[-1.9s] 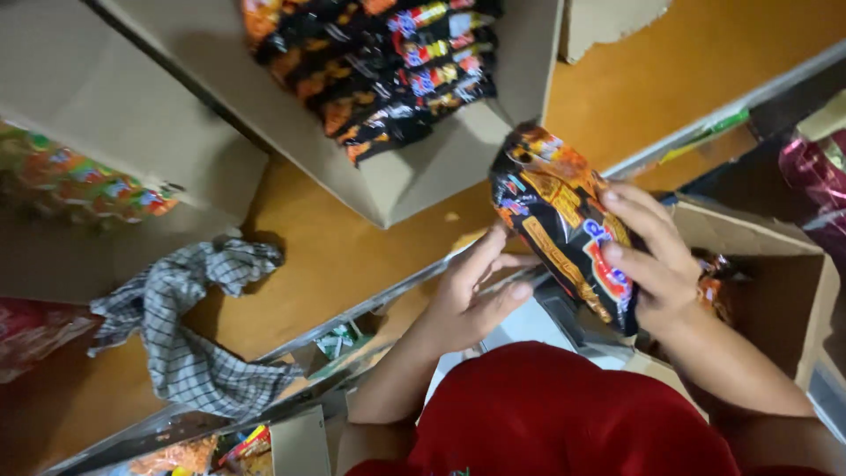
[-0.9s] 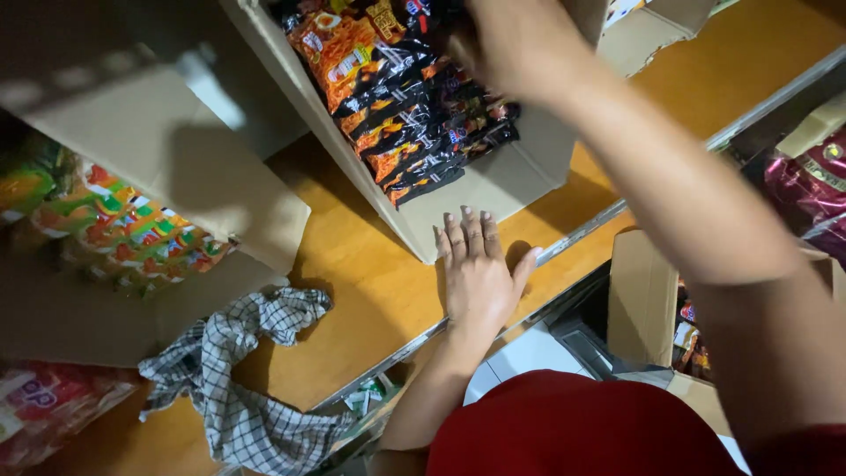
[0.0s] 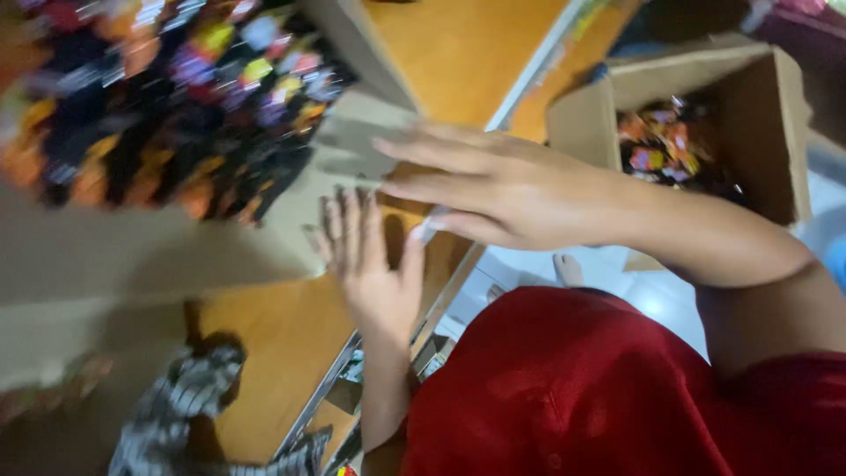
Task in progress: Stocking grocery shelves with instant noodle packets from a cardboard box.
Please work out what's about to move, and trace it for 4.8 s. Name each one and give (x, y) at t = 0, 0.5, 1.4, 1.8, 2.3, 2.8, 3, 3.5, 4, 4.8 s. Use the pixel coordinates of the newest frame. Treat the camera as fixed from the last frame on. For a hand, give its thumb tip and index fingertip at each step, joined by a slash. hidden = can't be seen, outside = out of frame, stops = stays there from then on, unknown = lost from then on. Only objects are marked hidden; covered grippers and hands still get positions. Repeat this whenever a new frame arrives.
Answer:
black and orange noodle packet: hidden hidden (638, 192) (578, 189) (586, 170) (508, 213) (485, 222) (59, 173) outside hidden
left hand: (420, 233)/(369, 202) (576, 250)/(578, 232) (636, 220)/(616, 186) (558, 179)/(571, 169) (519, 211)/(511, 187) (474, 245)/(480, 226) (460, 267)/(467, 238) (349, 275)/(252, 267) (349, 269)/(249, 263) (417, 346)/(419, 327)
right hand: (430, 223)/(382, 181) (762, 182)/(764, 175) (666, 249)/(683, 207) (634, 272)/(642, 237) (626, 205)/(614, 173) (582, 305)/(611, 246) (538, 269)/(517, 278) (126, 194)/outside (5, 180)/outside (708, 175)/(709, 142)

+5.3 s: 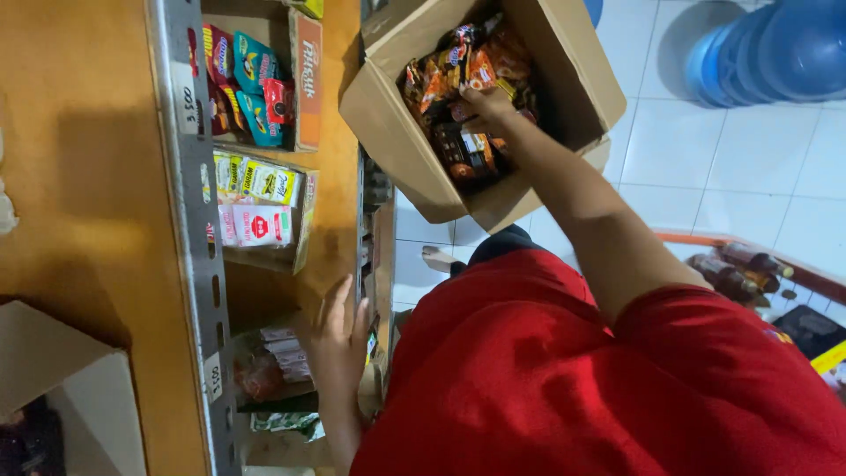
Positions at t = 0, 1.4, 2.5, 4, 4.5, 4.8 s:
black and orange noodle packet: (468, 145) (350, 334) hidden hidden hidden hidden
black and orange noodle packet: hidden hidden hidden (428, 265) (460, 172) (453, 172)
left hand: (363, 303)/(344, 279) (311, 352)/(311, 317) outside (311, 411)/(299, 393) (372, 349)/(360, 325) (376, 334)/(360, 308)
right hand: (461, 89)/(463, 106) (419, 322)/(369, 340) unknown

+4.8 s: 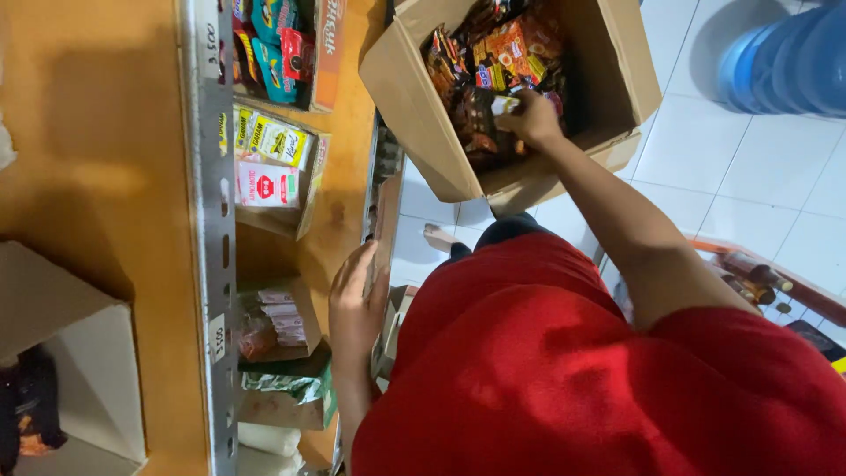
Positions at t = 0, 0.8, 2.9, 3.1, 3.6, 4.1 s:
black and orange noodle packet: (486, 122) (235, 440) outside stops
black and orange noodle packet: (506, 56) (506, 56) (506, 56) (506, 56) (506, 56) (534, 97)
left hand: (384, 271)/(373, 242) (287, 311)/(331, 256) outside outside (382, 361)/(379, 341) (433, 323)/(424, 297)
right hand: (498, 125)/(514, 102) (381, 404)/(327, 362) unknown

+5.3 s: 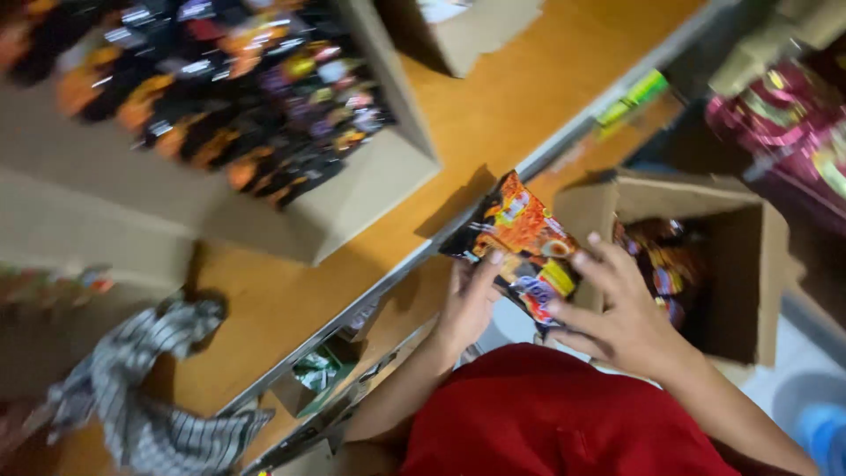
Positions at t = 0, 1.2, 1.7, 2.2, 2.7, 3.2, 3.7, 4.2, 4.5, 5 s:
black and orange noodle packet: hidden hidden hidden hidden (606, 329) (595, 324) (664, 327) (620, 391) (466, 347) (139, 367)
left hand: (496, 257)/(499, 236) (329, 242)/(259, 214) (335, 243)/(258, 211) (262, 316)/(233, 300) (538, 374)/(550, 352) (534, 369)/(537, 345) (556, 356)/(563, 330) (593, 380)/(606, 332) (456, 365)/(427, 299) (232, 374)/(74, 422)

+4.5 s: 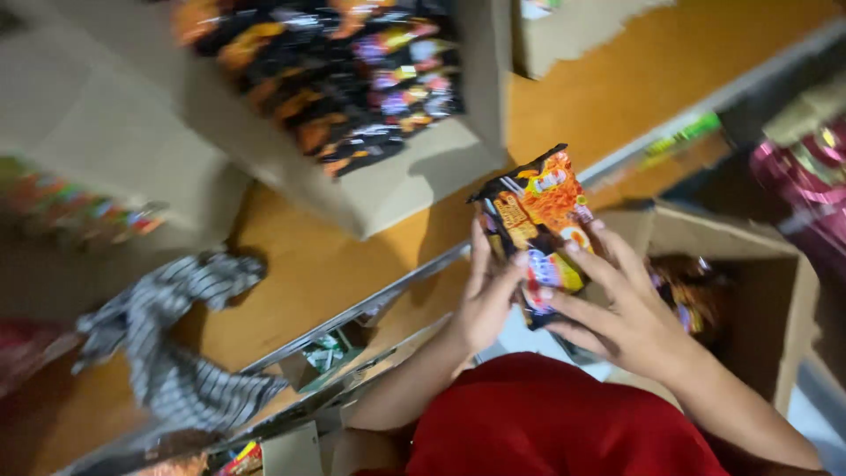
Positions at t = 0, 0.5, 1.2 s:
black and orange noodle packet: (539, 233) (333, 87) hidden
left hand: (521, 258)/(494, 206) (330, 210)/(204, 205) (328, 197)/(261, 154)
right hand: (554, 324)/(554, 288) (392, 146)/(344, 177) unknown

